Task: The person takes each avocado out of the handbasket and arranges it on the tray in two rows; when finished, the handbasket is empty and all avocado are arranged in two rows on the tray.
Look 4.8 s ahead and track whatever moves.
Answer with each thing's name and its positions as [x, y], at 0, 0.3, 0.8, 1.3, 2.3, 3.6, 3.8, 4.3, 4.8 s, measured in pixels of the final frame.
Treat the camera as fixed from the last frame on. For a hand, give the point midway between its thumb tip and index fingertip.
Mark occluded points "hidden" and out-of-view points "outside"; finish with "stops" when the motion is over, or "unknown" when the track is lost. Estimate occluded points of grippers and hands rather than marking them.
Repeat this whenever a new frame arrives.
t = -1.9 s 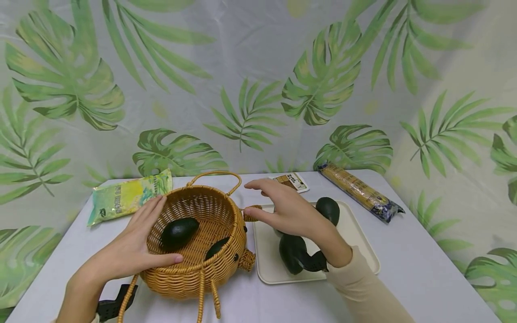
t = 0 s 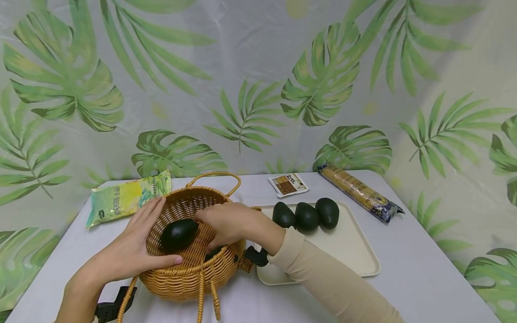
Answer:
dark green avocado: [213, 254] [211, 255] [210, 255] [209, 253] [204, 251] stops
right hand: [204, 234] [207, 238] [216, 248] [209, 252] [208, 255] [208, 252] [207, 254] [210, 254] [206, 252]

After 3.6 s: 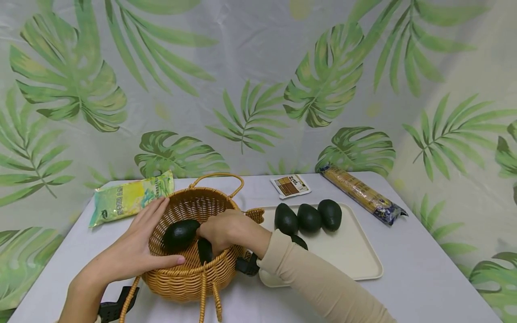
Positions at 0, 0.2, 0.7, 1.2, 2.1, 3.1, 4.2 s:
dark green avocado: [206, 251] [205, 251] [207, 252] [204, 251] [207, 252] [204, 232] [236, 221]
right hand: [210, 253] [209, 255] [212, 255] [208, 252] [215, 254] [205, 229] [241, 219]

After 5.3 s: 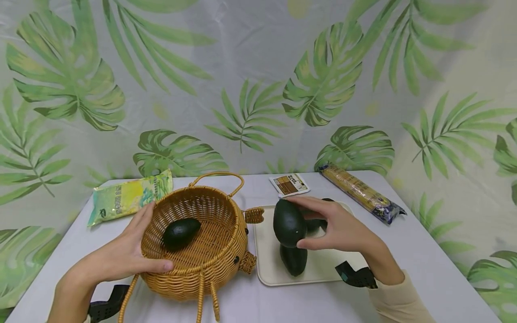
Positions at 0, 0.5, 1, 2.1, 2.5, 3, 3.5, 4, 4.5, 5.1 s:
dark green avocado: [289, 223] [312, 230] [322, 242] [321, 254] stops
right hand: [296, 219] [318, 225] [326, 236] [325, 248] [326, 247] [325, 234] [306, 215] [278, 202] [251, 192] [221, 194]

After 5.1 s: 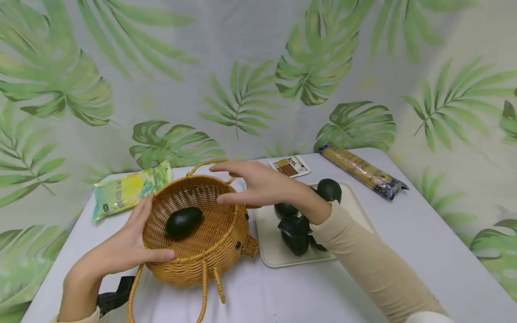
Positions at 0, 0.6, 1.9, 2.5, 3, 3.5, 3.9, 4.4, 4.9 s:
dark green avocado: [183, 223] [183, 223] [183, 223] [183, 226] [182, 226] [178, 236] [181, 239] [188, 238] [190, 228]
right hand: [218, 184] [192, 189] [175, 205] [178, 214] [181, 220] [181, 229] [180, 235] [186, 237] [186, 225]

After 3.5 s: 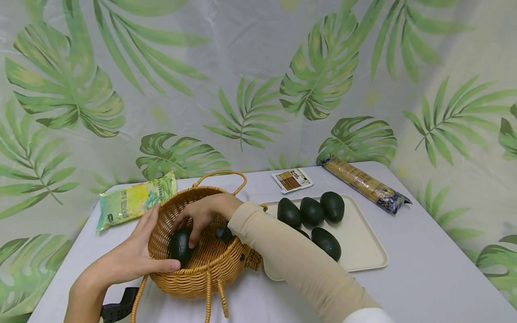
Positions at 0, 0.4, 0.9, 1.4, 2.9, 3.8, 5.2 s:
dark green avocado: [182, 246] [185, 249] [192, 248] [194, 238] [189, 231] [199, 226] [282, 215]
right hand: [185, 238] [183, 245] [190, 247] [190, 235] [184, 231] [196, 226] [285, 213]

